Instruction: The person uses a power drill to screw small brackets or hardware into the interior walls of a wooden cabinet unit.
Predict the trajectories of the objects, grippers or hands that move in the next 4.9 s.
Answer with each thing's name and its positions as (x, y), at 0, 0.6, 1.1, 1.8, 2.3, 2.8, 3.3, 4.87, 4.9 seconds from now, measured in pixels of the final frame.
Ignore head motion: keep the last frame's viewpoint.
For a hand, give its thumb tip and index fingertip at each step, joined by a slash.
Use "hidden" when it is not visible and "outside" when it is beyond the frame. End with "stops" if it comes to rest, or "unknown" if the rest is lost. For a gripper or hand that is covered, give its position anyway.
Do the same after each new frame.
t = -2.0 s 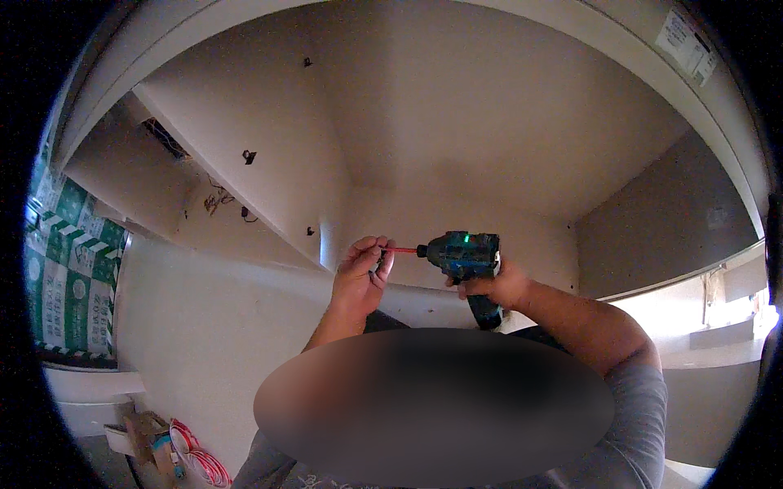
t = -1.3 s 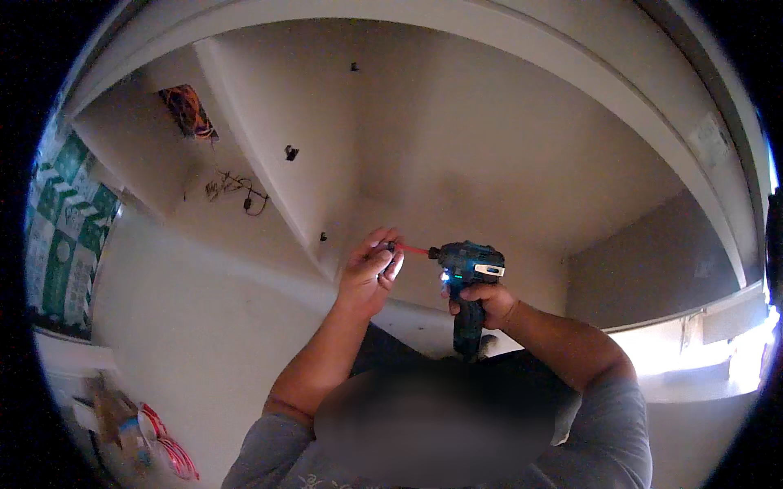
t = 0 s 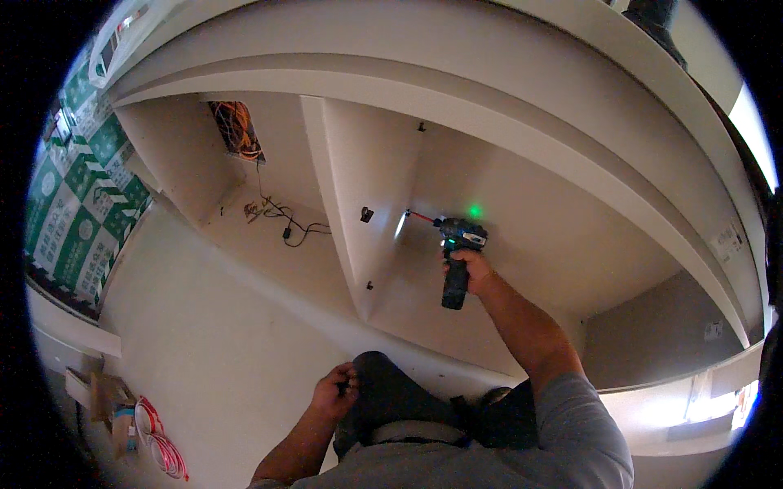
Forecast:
teal cordless drill with red bit: (460, 241) (463, 242) (467, 247) (528, 356) (524, 357) (521, 363) (483, 336) (356, 316) (359, 314)
handful of small brackets and screws: (343, 388) (345, 394) (365, 368) (414, 320) (439, 293) stops
left hand: (345, 377)/(350, 365) (347, 385)/(351, 372) (375, 354)/(376, 359) (445, 312)/(447, 306) (413, 350)/(413, 342) (420, 352)/(419, 352) (431, 320)/(434, 319) (363, 326)/(362, 317) (364, 326)/(364, 318)
right hand: (453, 255)/(445, 247) (455, 257)/(447, 248) (458, 264)/(452, 253) (522, 375)/(530, 358) (526, 373)/(534, 350) (524, 380)/(531, 361) (493, 355)/(492, 336) (435, 305)/(437, 304) (436, 306)/(438, 304)

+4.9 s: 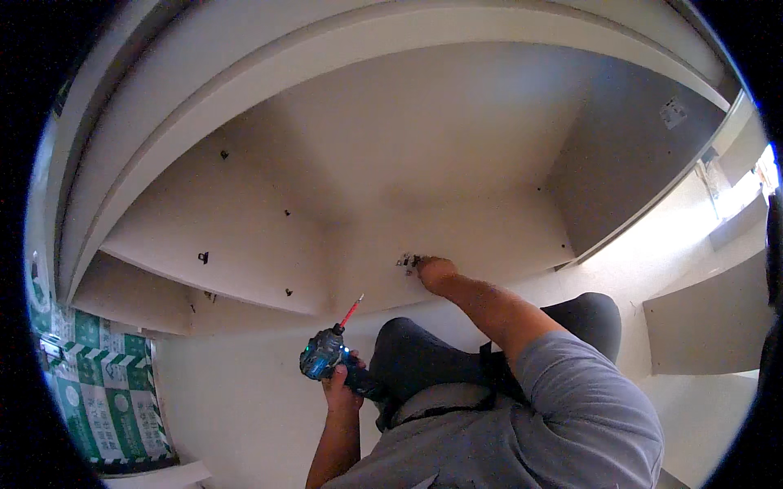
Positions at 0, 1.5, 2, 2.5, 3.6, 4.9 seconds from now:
teal cordless drill with red bit: (328, 356) (393, 313) (395, 309) (407, 290) (570, 162) (431, 231)
small dark shelf bracket: hidden (505, 281) (495, 293) (502, 262) (672, 157) (674, 150)
left hand: (341, 368)/(339, 352) (410, 330)/(404, 304) (409, 331)/(407, 304) (419, 310)/(420, 288) (585, 182)/(577, 165) (443, 250)/(439, 235)
right hand: (420, 272)/(422, 268) (491, 283)/(468, 272) (495, 290)/(470, 277) (524, 281)/(512, 237) (569, 270)/(562, 237) (539, 267)/(535, 245)

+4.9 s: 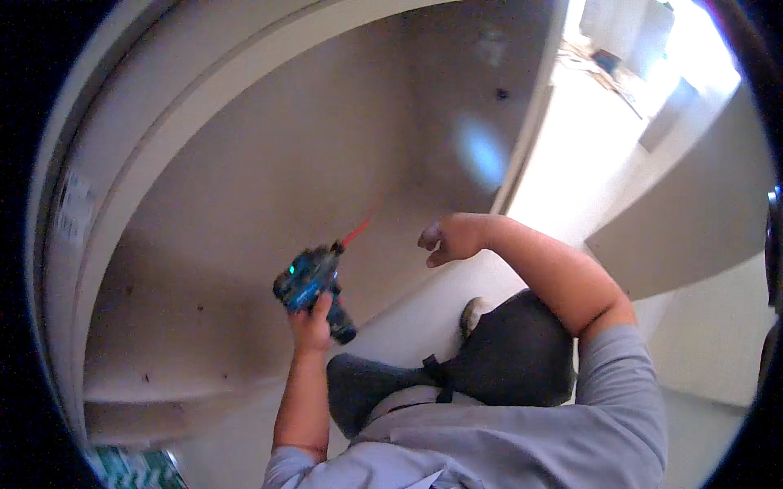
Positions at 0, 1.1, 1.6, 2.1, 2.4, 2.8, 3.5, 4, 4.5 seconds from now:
teal cordless drill with red bit: (310, 281) (293, 441) (300, 446) (289, 426) (284, 397) (286, 400) (281, 401) (283, 402) (282, 394)
small dark shelf bracket: hidden hidden hidden hidden hidden hidden (328, 293) (306, 318) (303, 324)
left hand: (326, 295)/(321, 279) (306, 445)/(298, 434) (314, 449)/(301, 437) (304, 432)/(290, 416) (303, 408)/(293, 389) (306, 412)/(293, 390) (302, 410)/(286, 389) (305, 411)/(289, 388) (310, 403)/(294, 380)
right hand: (432, 268)/(423, 245) (325, 287)/(326, 284) (328, 284)/(330, 282) (310, 279)/(320, 275) (313, 320)/(328, 318) (321, 340)/(336, 340) (331, 296)/(322, 301) (314, 313)/(309, 318) (313, 321)/(304, 321)

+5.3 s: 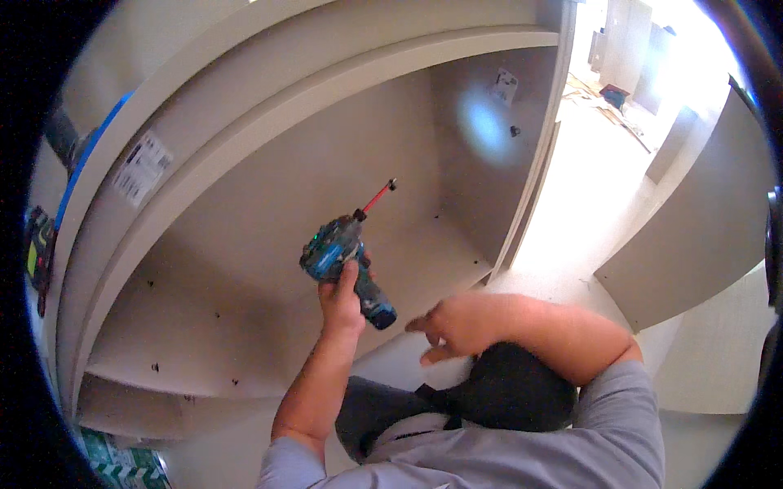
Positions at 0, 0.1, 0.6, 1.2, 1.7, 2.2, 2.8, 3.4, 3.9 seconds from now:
teal cordless drill with red bit: (336, 253) (351, 216) (378, 137) (376, 134) (376, 131) (381, 132) (328, 240) (317, 483) (298, 437)
small dark shelf bracket: (393, 185) (410, 154) (439, 93) stops
left hand: (353, 262)/(352, 251) (369, 224)/(367, 215) (392, 144)/(390, 142) (391, 141)/(389, 140) (392, 139)/(388, 138) (395, 139)/(393, 138) (340, 250)/(339, 243) (327, 486)/(323, 479) (309, 442)/(304, 432)
right hand: (429, 359)/(416, 326) (440, 369)/(420, 336) (459, 363)/(434, 325) (467, 361)/(444, 327) (465, 359)/(441, 324) (466, 358)/(442, 326) (449, 339)/(435, 308) (348, 324)/(344, 312) (344, 319)/(344, 317)

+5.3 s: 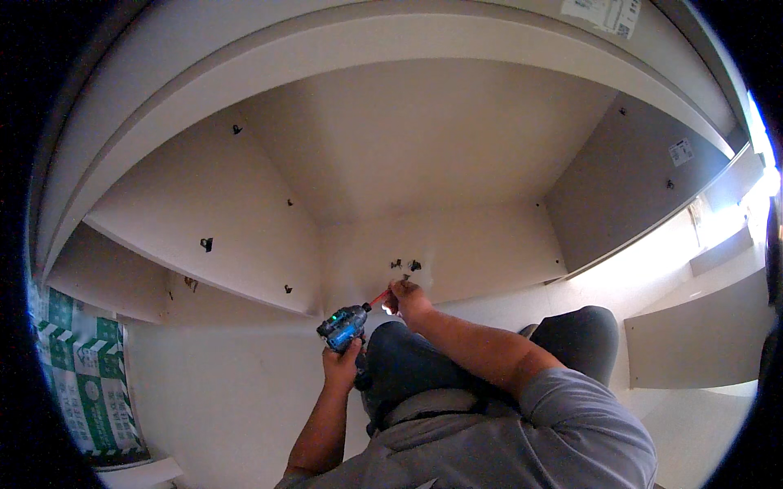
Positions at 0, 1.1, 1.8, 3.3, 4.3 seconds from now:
small dark shelf bracket: hidden hidden (387, 292) (406, 276) (417, 304)
right hand: (390, 282)/(387, 294) (385, 294)/(382, 299) (383, 292)/(380, 299) (410, 272)/(403, 274) (420, 302)/(415, 305)

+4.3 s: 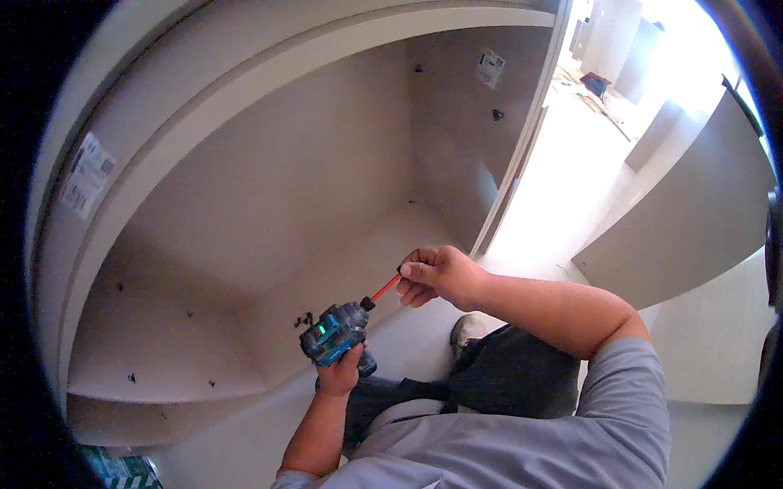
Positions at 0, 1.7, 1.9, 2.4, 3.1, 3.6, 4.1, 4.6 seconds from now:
teal cordless drill with red bit: (335, 335) (349, 310) (349, 310) (352, 309) (230, 482) (228, 488) (219, 454) (226, 464)
small dark shelf bracket: (401, 269) (407, 265) (406, 264) (409, 260) (428, 241) stops
left hand: (359, 344)/(352, 328) (365, 325)/(366, 316) (366, 325)/(368, 317) (365, 325)/(367, 314) (242, 486)/(238, 479) outside/(232, 483) (232, 461)/(224, 450) (238, 471)/(232, 460)
right hand: (404, 264)/(400, 276) (380, 418)/(374, 382) (373, 413)/(383, 389) (380, 406)/(376, 371) (294, 350)/(294, 339) (253, 349)/(258, 339) (231, 407)/(228, 405) (235, 421)/(237, 420)

